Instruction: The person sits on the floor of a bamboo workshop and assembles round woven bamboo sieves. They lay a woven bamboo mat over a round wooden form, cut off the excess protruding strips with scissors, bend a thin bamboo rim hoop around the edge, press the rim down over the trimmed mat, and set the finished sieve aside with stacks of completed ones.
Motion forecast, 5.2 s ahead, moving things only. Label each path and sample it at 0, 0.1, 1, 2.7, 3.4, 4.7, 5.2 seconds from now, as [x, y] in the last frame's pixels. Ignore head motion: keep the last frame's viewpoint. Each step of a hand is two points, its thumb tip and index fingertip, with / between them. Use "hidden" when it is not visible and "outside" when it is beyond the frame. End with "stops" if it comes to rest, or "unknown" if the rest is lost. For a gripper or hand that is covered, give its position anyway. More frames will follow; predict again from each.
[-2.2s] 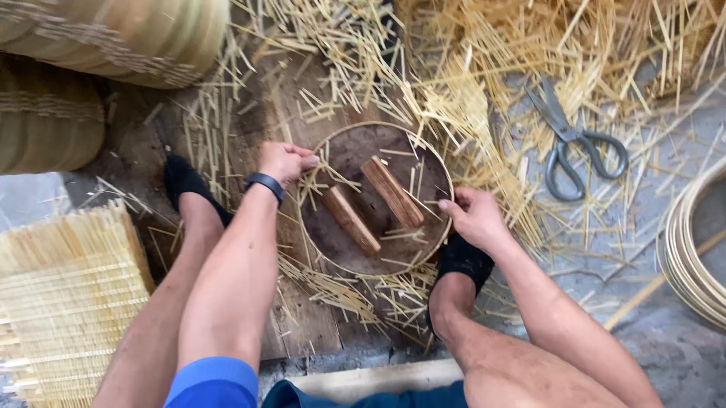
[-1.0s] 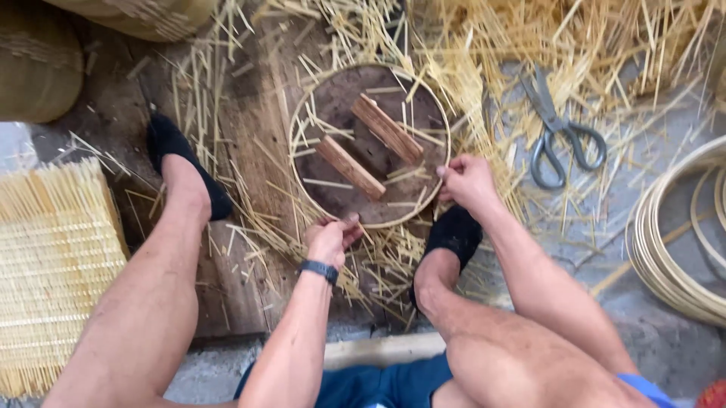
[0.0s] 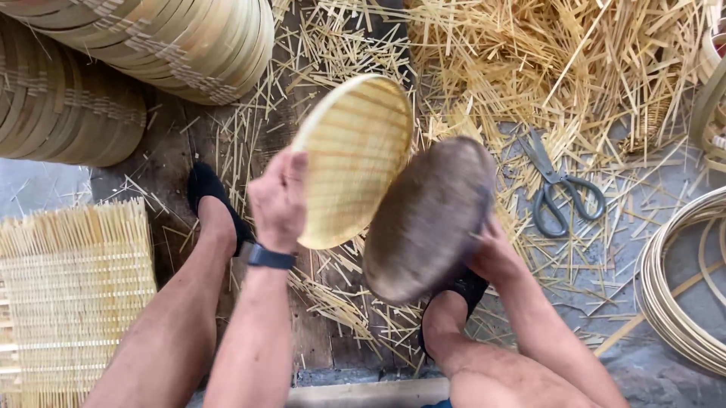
round dark wooden form with two handles: [429, 219] [443, 236] hidden [359, 168] [359, 168] hidden hidden
round woven bamboo sieve: [349, 161] [325, 158] [368, 168] hidden hidden hidden hidden
woven bamboo mat: [68, 306] [68, 306] [68, 306] [68, 306] [69, 327] [368, 168] [373, 164]
left hand: [297, 160]/[303, 144] [255, 145]/[273, 159] [330, 137]/[314, 129] unknown
right hand: [467, 228]/[463, 192] [484, 245]/[462, 224] [443, 254]/[438, 247] [447, 254]/[448, 245] [444, 252]/[444, 245] [476, 194]/[461, 196] [425, 185]/[453, 157]

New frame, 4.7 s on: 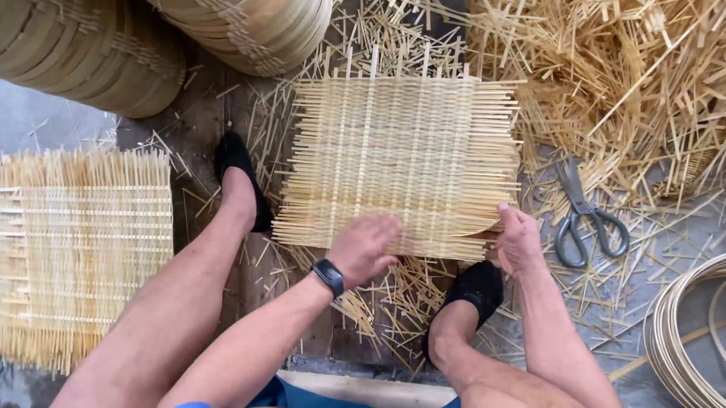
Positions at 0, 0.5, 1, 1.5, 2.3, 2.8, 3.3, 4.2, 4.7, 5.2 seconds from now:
woven bamboo mat: [399, 162] [403, 158] [394, 145] [389, 144] [378, 150] [380, 145] [424, 151] stops
thin bamboo rim hoop: hidden hidden hidden hidden outside outside outside [554, 340] [570, 65] [469, 97]
left hand: [386, 248]/[393, 222] [362, 181]/[324, 153] [361, 179]/[327, 152] [357, 181]/[324, 159] [355, 178]/[323, 160] [354, 175]/[322, 157] [478, 24]/outside [543, 115]/[521, 225] [316, 87]/[346, 108] [307, 93]/[330, 108]
right hand: [498, 205]/[483, 205] [452, 188]/[483, 166] [463, 181]/[495, 160] outside outside unknown

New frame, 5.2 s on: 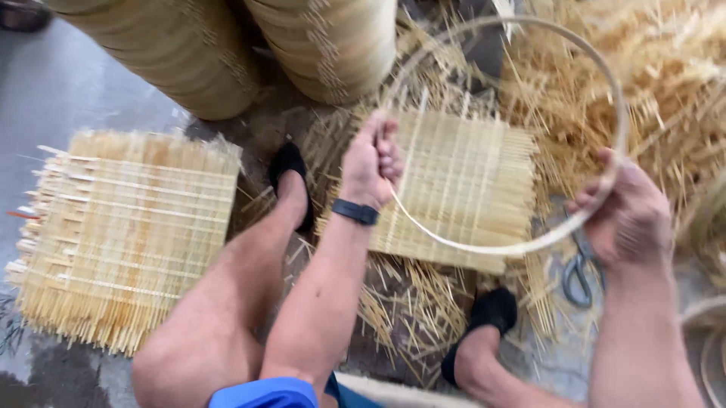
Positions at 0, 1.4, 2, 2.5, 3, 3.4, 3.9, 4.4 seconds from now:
woven bamboo mat: [440, 187] [440, 187] [440, 187] [440, 187] [449, 194] [446, 205] [445, 213] [438, 215]
thin bamboo rim hoop: [501, 134] [429, 187] [429, 187] [430, 191] [441, 196] [447, 198] [445, 207] [437, 208]
left hand: [372, 111]/[386, 126] [357, 180]/[355, 171] [356, 184]/[353, 176] [366, 162]/[359, 146] [440, 124]/[435, 123] [446, 133]/[443, 126] [448, 130]/[432, 144] [440, 129]/[428, 135]
right hand: [631, 158]/[603, 151] [493, 198]/[501, 194] [493, 199]/[501, 195] [457, 199]/[475, 177] [395, 252]/[398, 214] [458, 134]/[458, 125] [467, 142]/[473, 146] [484, 154]/[484, 166]

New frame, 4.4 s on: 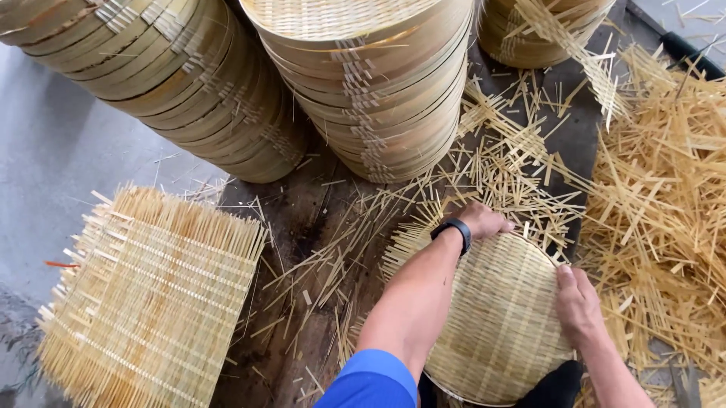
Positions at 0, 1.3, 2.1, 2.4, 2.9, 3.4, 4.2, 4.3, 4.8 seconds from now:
round dark wooden form with two handles: hidden hidden hidden hidden [503, 329] [495, 323] [484, 321] [481, 331] [477, 325]
woven bamboo mat: [495, 315] [488, 318] [487, 299] [487, 301] [495, 323] [489, 317] [483, 321] [481, 331] [477, 325]
thin bamboo rim hoop: [495, 317] [488, 322] [488, 301] [488, 303] hidden hidden hidden hidden hidden
large gray metal scissors: [687, 397] [687, 397] [687, 397] [687, 397] [687, 397] outside outside outside [531, 327]
left hand: [511, 227]/[495, 227] [438, 238]/[429, 247] [431, 296]/[418, 273] [422, 246]/[412, 246] [414, 268]/[413, 248] [475, 363]/[544, 320] [519, 351]/[511, 263] [534, 333]/[537, 251] [491, 318]/[491, 292]
right hand: [563, 268]/[562, 277] [512, 274]/[517, 259] outside [544, 333]/[554, 351] [644, 358]/[612, 334] outside outside outside [523, 360]/[536, 373]

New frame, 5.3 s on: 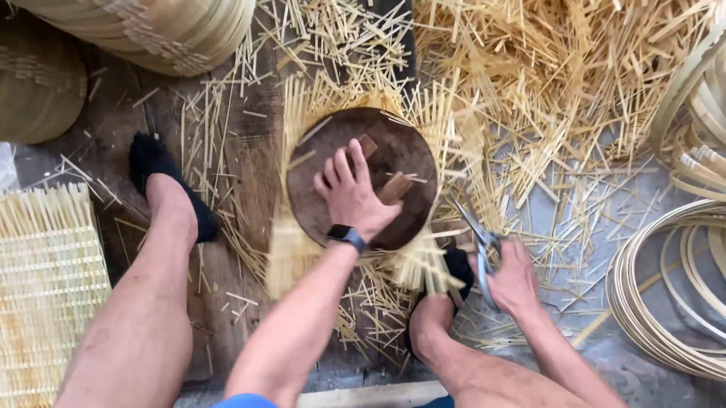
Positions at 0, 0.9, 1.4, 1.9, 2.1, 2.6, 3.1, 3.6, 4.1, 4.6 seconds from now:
round dark wooden form with two handles: [362, 180] [371, 194] [372, 183] [378, 191] [377, 199] [379, 201] [375, 203] [365, 199] stops
woven bamboo mat: [362, 180] [367, 194] [367, 182] [373, 191] [373, 196] [375, 198] [371, 199] [363, 195] [369, 198] [371, 198]
large gray metal scissors: [483, 238] [461, 172] [458, 158] [452, 158] [449, 161] [459, 161] [462, 171] [456, 168] [452, 164] [451, 162]
left hand: [397, 206]/[355, 141] [394, 216]/[363, 147] [413, 197]/[331, 162] [404, 228]/[366, 156] [401, 232]/[370, 159] [385, 246]/[387, 173] [382, 237]/[384, 180] [392, 226]/[371, 160] [385, 240]/[385, 169] [372, 237]/[390, 183]
right hand: [470, 256]/[494, 237] [464, 180]/[486, 174] [458, 179]/[487, 162] [462, 168]/[485, 165] [470, 170]/[484, 163] [470, 167]/[489, 167] [476, 183]/[488, 177] [477, 172]/[483, 168] [466, 170]/[481, 162] [464, 173]/[477, 163]

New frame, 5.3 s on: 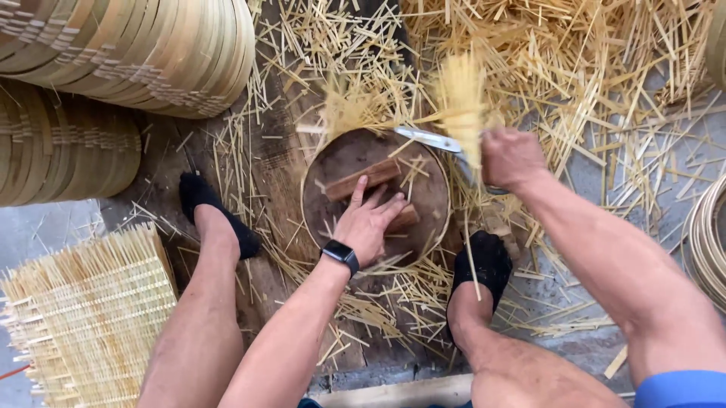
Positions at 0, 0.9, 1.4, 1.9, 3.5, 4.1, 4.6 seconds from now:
woven bamboo mat: [377, 197] [378, 195] [376, 198] [376, 200] [388, 198] [381, 204] [384, 210]
large gray metal scissors: [456, 146] [442, 136] [448, 140] [453, 142] [567, 161] [558, 162] [558, 162]
left hand: [381, 234]/[405, 198] [404, 238]/[401, 224] [386, 242]/[383, 236] [416, 211]/[357, 163] [365, 137]/[355, 124] [393, 129]/[382, 128] [319, 188]/[315, 187]
right hand: [488, 145]/[499, 140] [473, 142]/[488, 129] [479, 145]/[492, 142] [483, 146]/[489, 135] [563, 193]/[580, 182] [449, 189]/[454, 190] [454, 216]/[458, 214]

